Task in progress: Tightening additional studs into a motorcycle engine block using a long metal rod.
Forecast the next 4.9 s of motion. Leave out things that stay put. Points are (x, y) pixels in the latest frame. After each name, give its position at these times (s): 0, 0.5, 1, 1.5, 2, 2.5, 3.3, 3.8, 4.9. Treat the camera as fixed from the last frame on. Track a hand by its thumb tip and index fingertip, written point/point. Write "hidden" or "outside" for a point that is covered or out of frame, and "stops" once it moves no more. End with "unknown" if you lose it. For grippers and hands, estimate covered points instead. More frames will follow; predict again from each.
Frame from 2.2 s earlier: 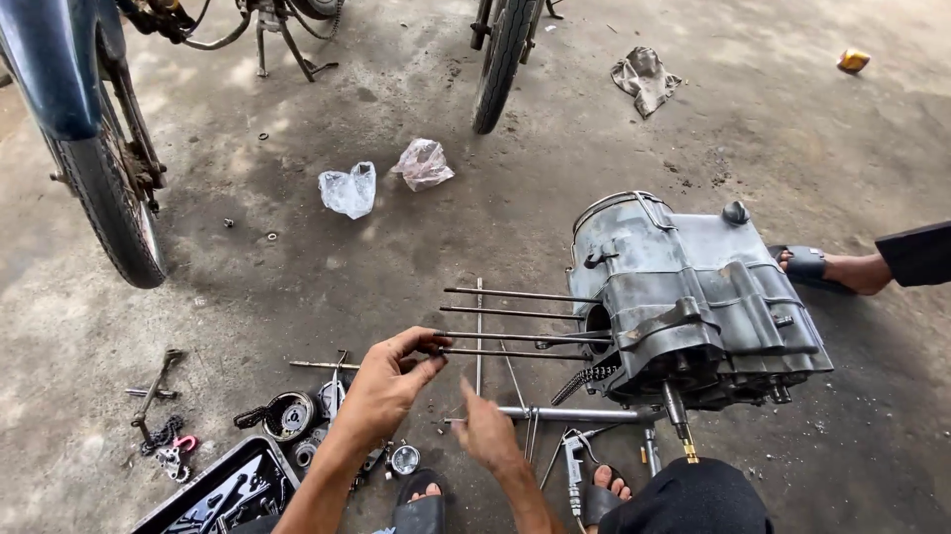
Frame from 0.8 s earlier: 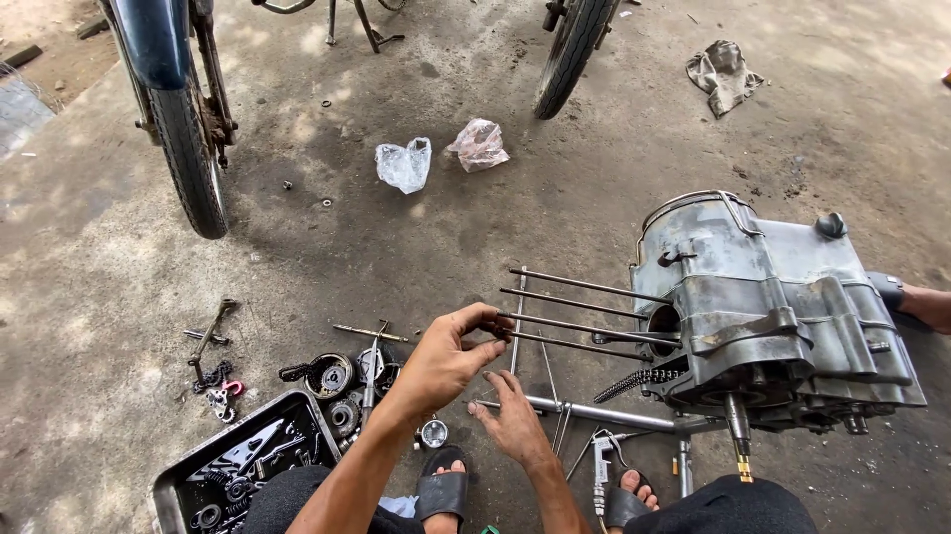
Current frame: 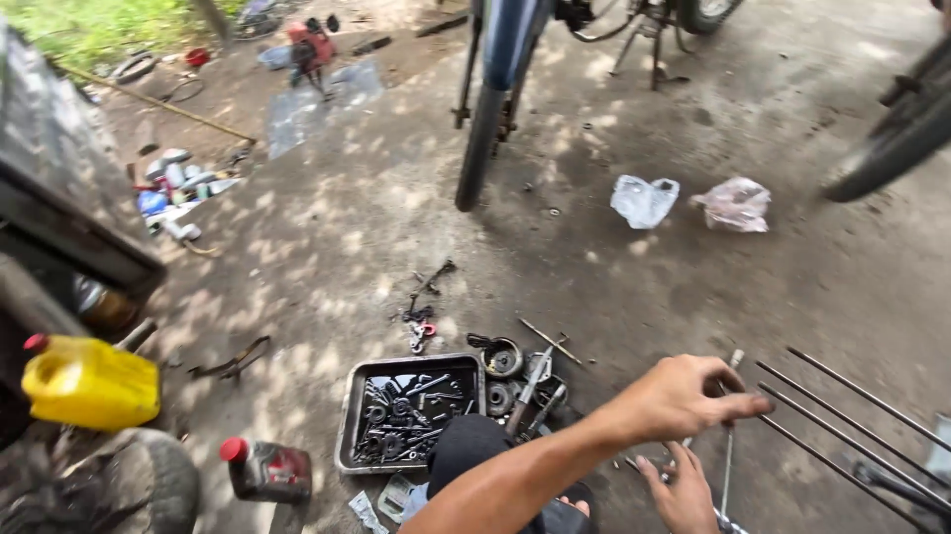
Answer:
left hand: (770, 405)/(744, 406) (748, 415)/(757, 407) (730, 409)/(739, 383) (674, 407)/(690, 412) (729, 401)/(736, 399) (739, 400)/(744, 394) (735, 404)/(743, 394) (737, 393)/(733, 407) (737, 399)/(734, 408)

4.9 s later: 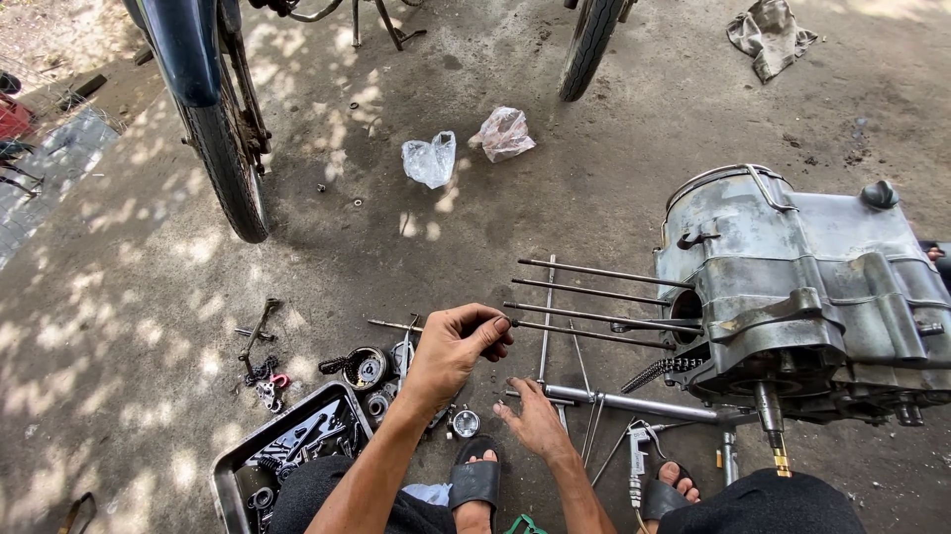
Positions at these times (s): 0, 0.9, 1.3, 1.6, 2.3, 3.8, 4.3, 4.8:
left hand: (508, 322)/(511, 330) (509, 313)/(508, 341) (516, 323)/(515, 326) (508, 310)/(512, 331) (513, 320)/(515, 318) (511, 333)/(518, 323) (504, 324)/(509, 309) (512, 325)/(511, 295)

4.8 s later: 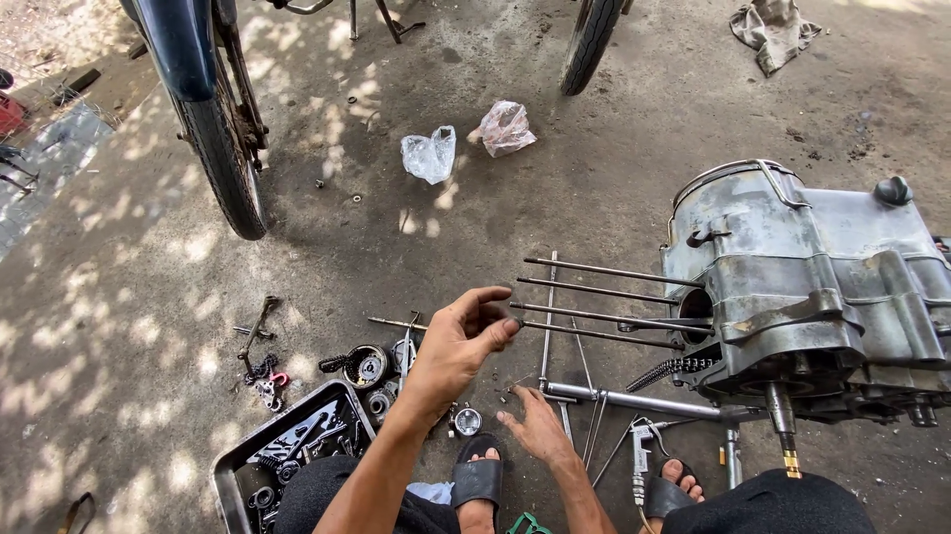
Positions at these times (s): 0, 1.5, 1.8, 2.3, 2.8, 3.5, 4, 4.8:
long T-handle socket wrench: (550, 322) (550, 322) (544, 325) (350, 298) (336, 300) (345, 297) (352, 294) (404, 282)
small silver spanner: hidden (555, 447) (570, 422) (542, 346) (546, 352) (546, 353) (545, 353) (556, 337)
left hand: (516, 327)/(514, 296) (522, 396)/(534, 389) (527, 396)/(546, 380) (214, 308)/(225, 301) (150, 297)/(165, 309) (175, 270)/(200, 287) (203, 270)/(218, 288) (110, 281)/(150, 249)
right hand: (497, 413)/(514, 387) (553, 439)/(550, 450) (571, 411)/(560, 401) (519, 319)/(515, 300) (518, 321)/(511, 309) (518, 322)/(510, 321) (515, 320)/(506, 316) (528, 300)/(524, 311)

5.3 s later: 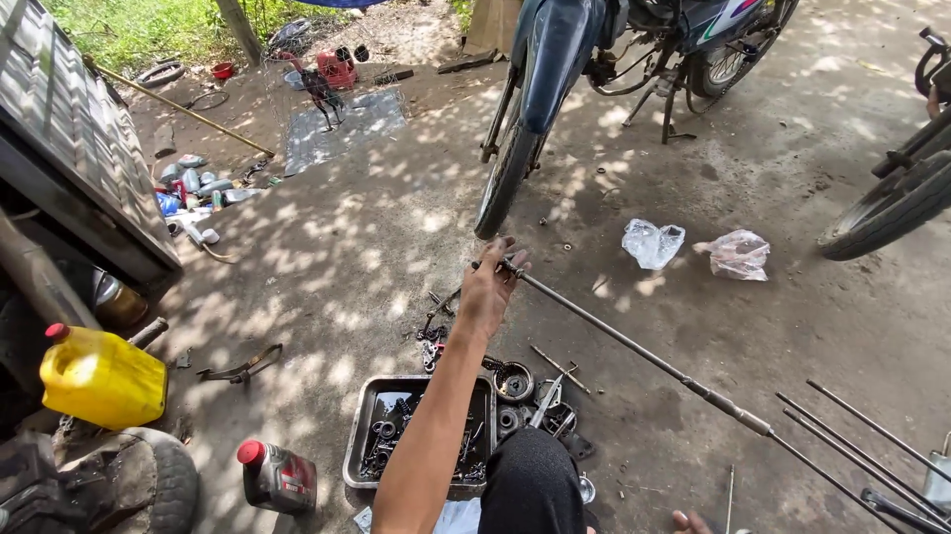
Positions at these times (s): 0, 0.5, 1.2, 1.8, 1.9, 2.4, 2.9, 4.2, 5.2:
long T-handle socket wrench: (636, 350) (640, 341) (604, 331) (606, 330) (607, 334) (651, 349) (617, 343) (488, 490) (621, 454)
small silver spanner: (755, 501) (728, 511) (749, 468) (737, 461) (731, 459) (755, 457) (742, 462) (765, 463) (742, 474)
left hand: (499, 253)/(510, 241) (512, 241)/(510, 225) (532, 256)/(521, 265) (533, 237)/(522, 245) (535, 242)/(519, 250) (534, 250)/(524, 259) (535, 248)/(518, 265) outside (555, 423)/(559, 401)

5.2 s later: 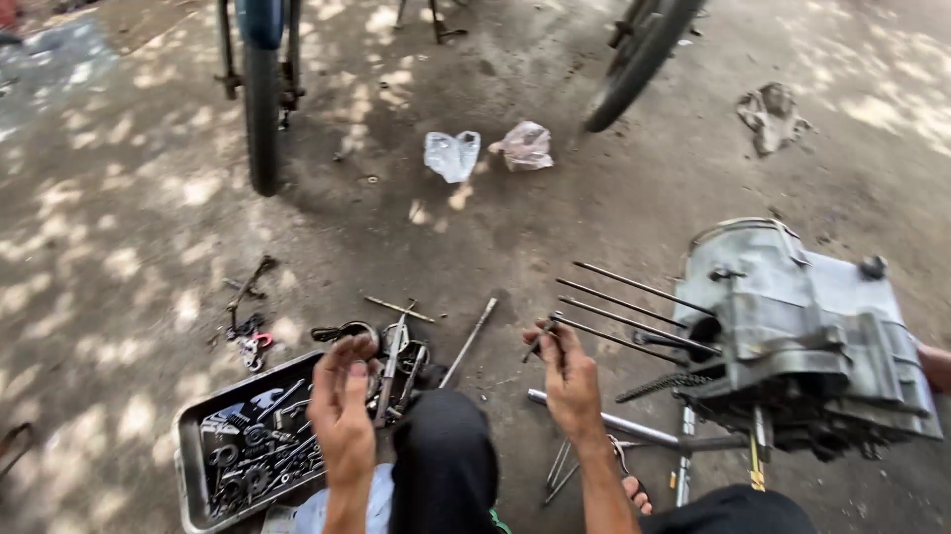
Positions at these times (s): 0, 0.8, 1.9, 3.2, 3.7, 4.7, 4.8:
small silver spanner: (539, 340) (536, 329) (529, 344) (561, 349) (569, 310) (565, 326) (563, 314)
long engine stud: (620, 341) (620, 341) (633, 341) (629, 339) (639, 341) stops
left hand: (367, 372)/(365, 347) (530, 342)/(532, 326) (528, 351)/(525, 376) (569, 389)/(576, 372) (589, 314)/(587, 301) (579, 327)/(581, 319) (580, 317)/(581, 307)
right hand: (543, 340)/(534, 325) (561, 328)/(560, 315) (560, 326)/(564, 305) (558, 334)/(560, 303) (561, 328)/(559, 320) stops

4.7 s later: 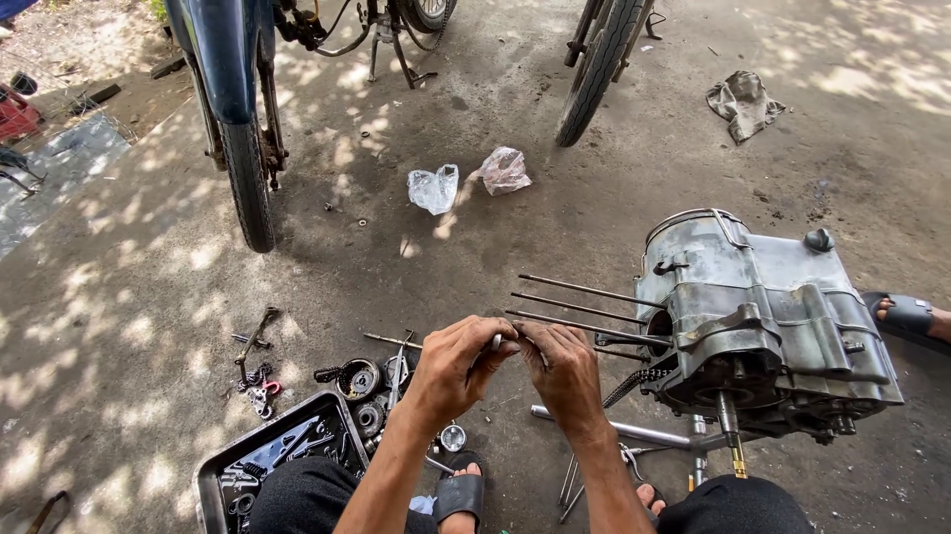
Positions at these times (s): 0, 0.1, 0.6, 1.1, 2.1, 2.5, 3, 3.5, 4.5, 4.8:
small silver spanner: (499, 341) (497, 330) (497, 286) (494, 362) (495, 368) (500, 304) (501, 292) (500, 354) (496, 317) (485, 373)
left hand: (512, 341)/(514, 332) (513, 331)/(514, 321) (499, 244)/(496, 227) (487, 398)/(489, 371) (492, 414)/(498, 392) (499, 272)/(505, 256) (508, 258)/(508, 233) (503, 387)/(503, 363) (480, 291)/(487, 298) (468, 409)/(459, 379)
right hand: (519, 339)/(515, 332) (517, 338)/(515, 332) (515, 337)/(513, 330) (522, 345)/(518, 317) (527, 347)/(524, 319) (522, 344)/(520, 320) (521, 346)/(518, 325) (533, 331)/(532, 318) (528, 338)/(525, 333) (527, 343)/(527, 327)

